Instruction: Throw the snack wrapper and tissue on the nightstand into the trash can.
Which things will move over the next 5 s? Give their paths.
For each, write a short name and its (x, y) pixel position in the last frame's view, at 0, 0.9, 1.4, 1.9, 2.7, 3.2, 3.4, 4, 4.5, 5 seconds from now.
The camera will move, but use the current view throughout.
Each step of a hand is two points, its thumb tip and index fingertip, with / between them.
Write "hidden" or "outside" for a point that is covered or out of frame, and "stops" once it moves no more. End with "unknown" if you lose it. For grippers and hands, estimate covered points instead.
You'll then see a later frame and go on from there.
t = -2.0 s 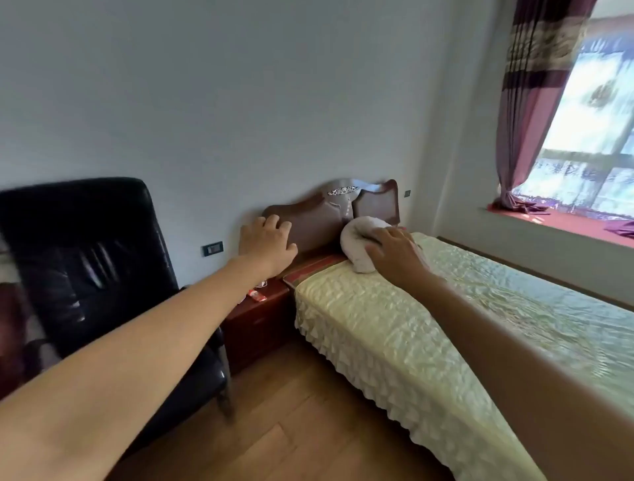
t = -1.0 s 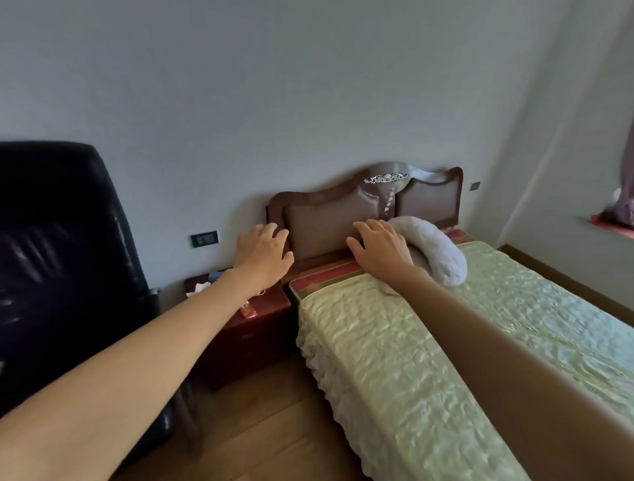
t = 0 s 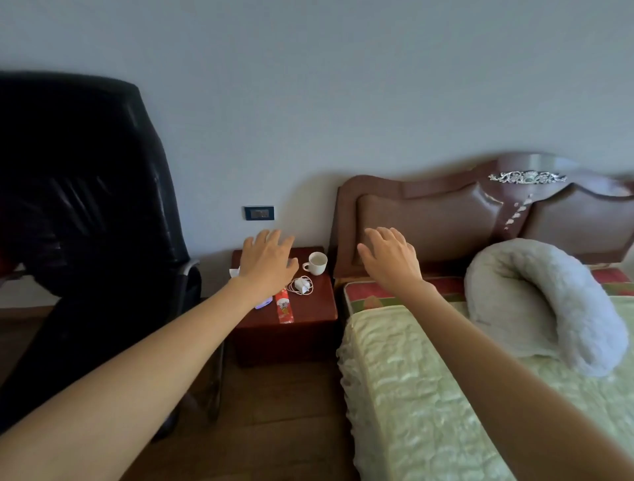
red snack wrapper: (283, 305) (283, 305) (283, 305) (283, 305) (283, 305) (272, 277) (251, 272) (217, 285) (221, 266) (228, 300)
crumpled white tissue: (234, 273) (234, 273) (234, 273) (234, 273) (234, 273) (234, 273) (234, 273) (236, 274) (249, 245) (254, 268)
left hand: (294, 256)/(289, 237) (302, 234)/(295, 224) (288, 246)/(284, 239) (283, 268)/(278, 261) (288, 293)/(274, 288) (274, 277)/(268, 276) (255, 273)/(248, 271) (223, 284)/(213, 282) (229, 267)/(215, 266) (236, 296)/(215, 297)
right hand: (361, 244)/(367, 230) (341, 224)/(342, 219) (324, 248)/(327, 243) (317, 268)/(319, 263) (311, 280)/(314, 279) (301, 266)/(301, 262) (279, 264)/(280, 257) (241, 275)/(237, 271) (251, 246)/(251, 244) (256, 267)/(253, 266)

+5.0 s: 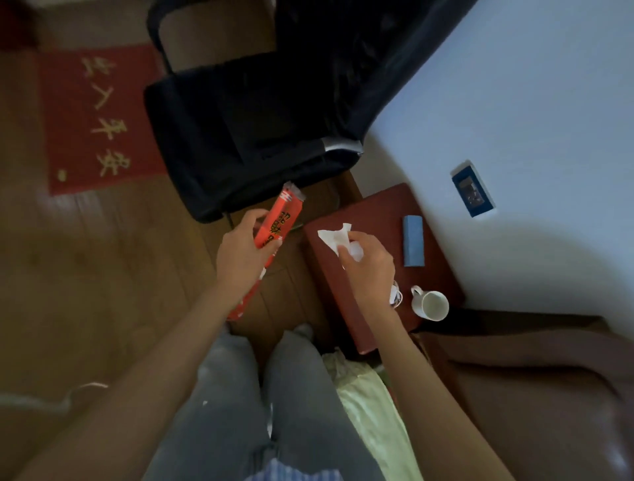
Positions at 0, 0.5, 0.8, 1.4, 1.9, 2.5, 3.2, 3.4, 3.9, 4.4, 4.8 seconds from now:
red snack wrapper: (272, 229) outside outside outside outside outside outside outside outside outside outside
crumpled white tissue: (340, 241) (92, 280) outside outside outside outside outside outside outside outside outside
left hand: (282, 238)/(270, 211) outside outside outside outside outside outside outside outside outside outside
right hand: (344, 243)/(347, 237) (91, 287)/(97, 266) outside outside outside outside outside outside outside outside outside

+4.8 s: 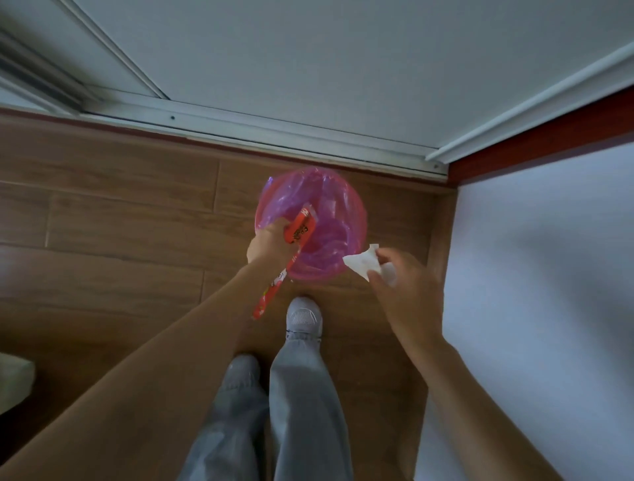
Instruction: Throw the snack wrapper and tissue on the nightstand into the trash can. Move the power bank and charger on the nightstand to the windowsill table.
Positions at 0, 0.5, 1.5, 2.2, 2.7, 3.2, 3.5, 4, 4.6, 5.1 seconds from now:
red snack wrapper: (297, 238) (288, 248) (288, 248) (288, 248) (288, 248) (288, 248) hidden hidden hidden hidden
crumpled white tissue: (367, 264) (340, 240) (315, 242) (315, 242) (315, 242) (315, 242) hidden hidden hidden hidden
left hand: (298, 245)/(291, 223) (280, 236)/(278, 222) (75, 290)/(89, 234) unknown
right hand: (368, 268)/(377, 251) (348, 246)/(348, 228) (268, 216)/(303, 161) unknown

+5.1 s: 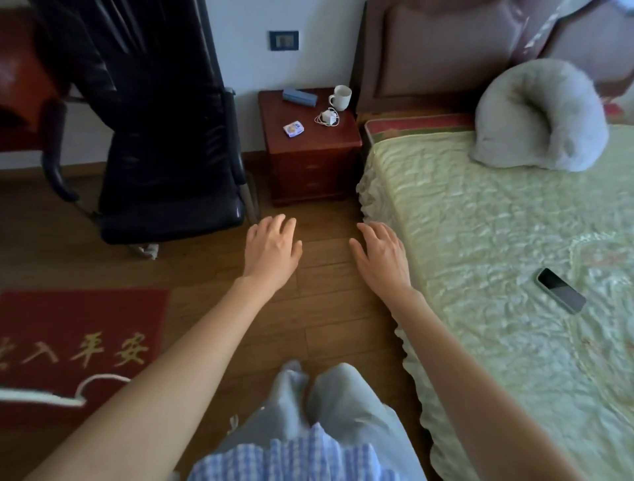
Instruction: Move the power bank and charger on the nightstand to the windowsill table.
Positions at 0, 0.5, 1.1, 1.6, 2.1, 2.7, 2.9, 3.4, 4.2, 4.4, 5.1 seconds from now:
blue power bank: (299, 97) (299, 97) (299, 97) (299, 97) (299, 97) (299, 97) (300, 97) (297, 98) (289, 66) (288, 56) (295, 53)
white charger with coiled cable: (328, 117) (328, 117) (328, 117) (328, 117) (328, 117) (328, 117) (328, 117) (325, 122) (325, 82) (327, 64) (334, 31)
left hand: (297, 242)/(288, 219) (329, 154)/(321, 138) (328, 99)/(319, 90) (309, 80)/(302, 75) (307, 82)/(302, 77) (304, 109)/(307, 93) (303, 110)/(305, 95) (302, 108)/(302, 95) (295, 78)/(289, 64) (296, 69)/(288, 54) (309, 65)/(288, 49)
right hand: (355, 240)/(363, 224) (375, 151)/(379, 144) (365, 93)/(368, 89) (342, 71)/(345, 69) (335, 80)/(337, 83) (327, 115)/(336, 110) (325, 119)/(336, 111) (321, 125)/(330, 114) (322, 84)/(327, 76) (324, 66)/(329, 57) (332, 36)/(331, 21)

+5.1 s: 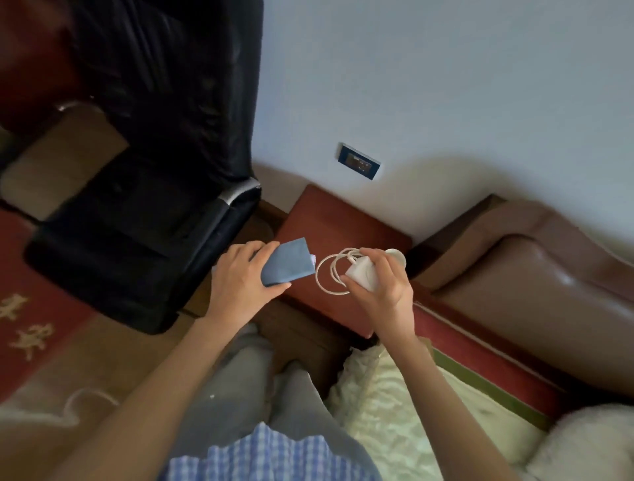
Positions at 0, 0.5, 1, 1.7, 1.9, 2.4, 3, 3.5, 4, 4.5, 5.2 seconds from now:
blue power bank: (271, 265) (78, 377) outside outside outside outside outside outside outside outside outside
white charger with coiled cable: (354, 273) (179, 331) outside outside outside outside outside outside outside outside outside
left hand: (285, 289)/(272, 247) (108, 376)/(73, 352) outside outside outside outside outside outside outside outside outside
right hand: (343, 279)/(361, 254) (175, 345)/(177, 307) outside outside outside outside outside outside outside outside outside

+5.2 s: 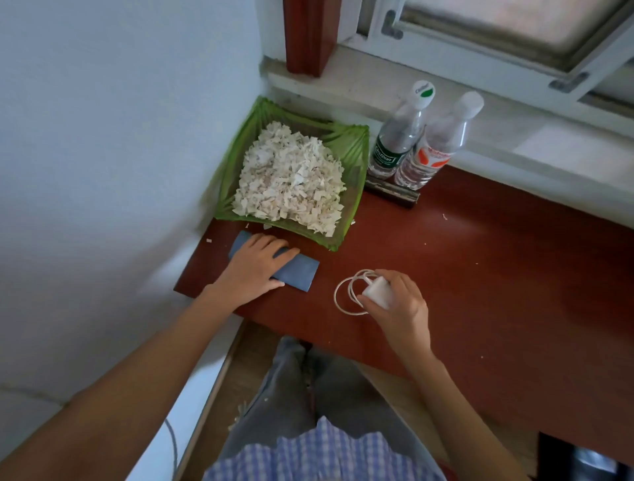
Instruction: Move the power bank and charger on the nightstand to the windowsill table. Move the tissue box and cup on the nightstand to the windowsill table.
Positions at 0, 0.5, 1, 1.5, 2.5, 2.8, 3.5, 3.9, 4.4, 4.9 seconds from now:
white charger with coiled cable: (371, 293) (370, 294) (387, 247) (372, 220) (379, 225) (379, 225) hidden hidden hidden hidden
left hand: (276, 293)/(289, 254) (273, 293)/(284, 252) (309, 264)/(307, 241) (314, 243)/(308, 222) (397, 275)/(400, 251) (459, 343)/(470, 315) outside outside outside outside
right hand: (360, 299)/(377, 275) (357, 299)/(376, 278) (375, 252)/(393, 232) (368, 227)/(378, 209) (480, 325)/(496, 312) (554, 437)/(570, 420) outside outside outside outside

